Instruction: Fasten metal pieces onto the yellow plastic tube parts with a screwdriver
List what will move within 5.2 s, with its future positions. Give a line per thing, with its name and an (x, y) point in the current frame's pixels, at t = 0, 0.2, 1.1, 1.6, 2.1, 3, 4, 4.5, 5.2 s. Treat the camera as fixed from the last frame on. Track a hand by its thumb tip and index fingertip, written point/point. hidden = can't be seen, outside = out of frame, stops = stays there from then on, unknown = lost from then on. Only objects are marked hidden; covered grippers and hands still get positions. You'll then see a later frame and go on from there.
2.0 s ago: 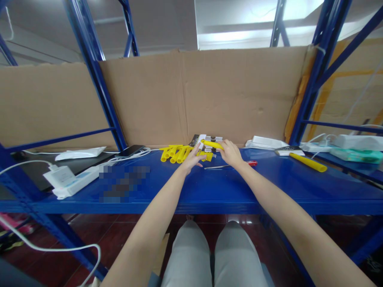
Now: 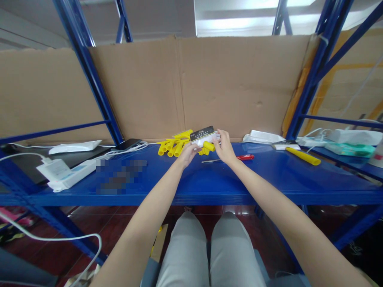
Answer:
yellow T-shaped plastic scraper with tube handle: (194, 140) (194, 140) (191, 138) (190, 140) (180, 141) (182, 141) (187, 142) stops
black and white cardboard sleeve: (203, 136) (205, 136) (204, 144) (204, 144) (218, 136) (227, 130) (211, 126) (209, 128) (209, 129)
left hand: (200, 147)/(201, 140) (200, 147)/(201, 139) (194, 135)/(199, 140) (184, 129)/(195, 137) (190, 142)/(185, 139) (191, 143)/(186, 140) (195, 146)/(191, 142) stops
right hand: (213, 139)/(214, 129) (214, 138)/(213, 136) (213, 138)/(215, 143) (212, 139)/(214, 143) (226, 138)/(227, 138) (235, 134)/(237, 135) (219, 129)/(219, 125) (217, 127)/(217, 126) (214, 128)/(216, 129)

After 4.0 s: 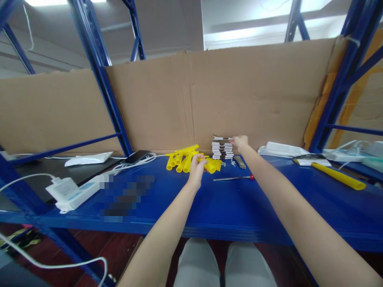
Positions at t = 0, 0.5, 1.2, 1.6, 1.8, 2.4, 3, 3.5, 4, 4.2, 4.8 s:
yellow T-shaped plastic scraper with tube handle: (198, 158) (199, 159) (200, 159) (200, 159) (202, 160) (220, 166) (204, 172) (200, 169) (199, 181) stops
red-handled screwdriver: (249, 178) (249, 178) (249, 178) (249, 178) (249, 178) (249, 178) (249, 178) (249, 178) (249, 178) (250, 177) (251, 169)
left hand: (207, 162)/(202, 158) (209, 162)/(205, 159) (209, 162)/(205, 158) (209, 163)/(205, 158) (211, 164)/(207, 160) (219, 177)/(220, 169) (211, 174)/(218, 158) (209, 167)/(211, 156) (209, 169)/(207, 167) (210, 171)/(209, 168) (210, 172)/(209, 169)
right hand: (231, 140)/(231, 136) (229, 138)/(228, 137) (226, 139)/(228, 140) (226, 139)/(227, 140) (228, 136)/(228, 138) (233, 151)/(231, 150) (222, 164)/(220, 154) (248, 176)/(250, 174) (247, 181)/(247, 178) (248, 181)/(250, 177) (251, 171)/(250, 171)

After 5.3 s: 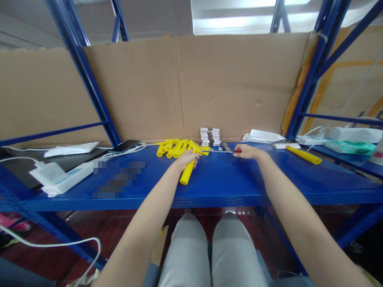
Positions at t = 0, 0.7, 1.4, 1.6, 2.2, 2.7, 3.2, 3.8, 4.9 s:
yellow T-shaped plastic scraper with tube handle: (189, 166) (188, 161) (183, 159) (182, 160) stops
red-handled screwdriver: (233, 152) (226, 145) (223, 145) (224, 146) (223, 148) (223, 150) (223, 151) stops
left hand: (199, 158)/(198, 156) (193, 151)/(194, 149) (189, 148)/(191, 145) (188, 150)/(191, 148) (188, 153)/(191, 150) (189, 152)/(190, 150) (189, 152)/(191, 150) (189, 153)/(190, 151) (188, 148)/(189, 148)
right hand: (234, 154)/(234, 154) (227, 148)/(228, 147) (222, 147)/(223, 148) (222, 149)/(223, 147) (222, 152)/(224, 151) (222, 152)/(223, 152) (222, 152)/(223, 156) (221, 155)/(224, 157) (219, 156)/(225, 158)

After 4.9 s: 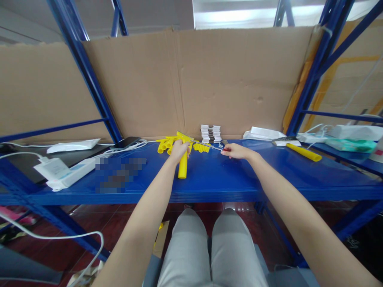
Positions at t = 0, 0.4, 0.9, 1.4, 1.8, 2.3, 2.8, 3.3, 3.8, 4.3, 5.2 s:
right hand: (219, 153)/(225, 155) (218, 152)/(225, 156) (225, 151)/(226, 152) (226, 153)/(226, 153) (226, 153)/(227, 154) (226, 153)/(227, 154) (226, 153)/(227, 154) (226, 151)/(227, 152) (223, 150)/(225, 153) (223, 151)/(225, 154) (230, 152)/(231, 149)

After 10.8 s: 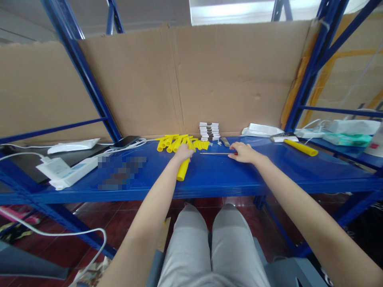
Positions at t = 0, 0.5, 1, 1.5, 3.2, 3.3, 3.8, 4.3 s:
yellow T-shaped plastic scraper with tube handle: (185, 163) (186, 163) (186, 163) (187, 163) (204, 148) (201, 146) (188, 145) (183, 150)
left hand: (193, 152)/(194, 153) (194, 153)/(195, 154) (193, 152)/(195, 153) (195, 152)/(194, 151) (210, 139)/(210, 137) (207, 137)/(207, 136) (196, 136)/(199, 132) (200, 147)/(205, 140)
right hand: (229, 154)/(228, 151) (200, 154)/(200, 153) (200, 152)/(198, 154) (222, 141)/(222, 139) (237, 142)/(234, 141) (237, 142)/(234, 142) (236, 143)/(233, 144) (230, 154)/(232, 153)

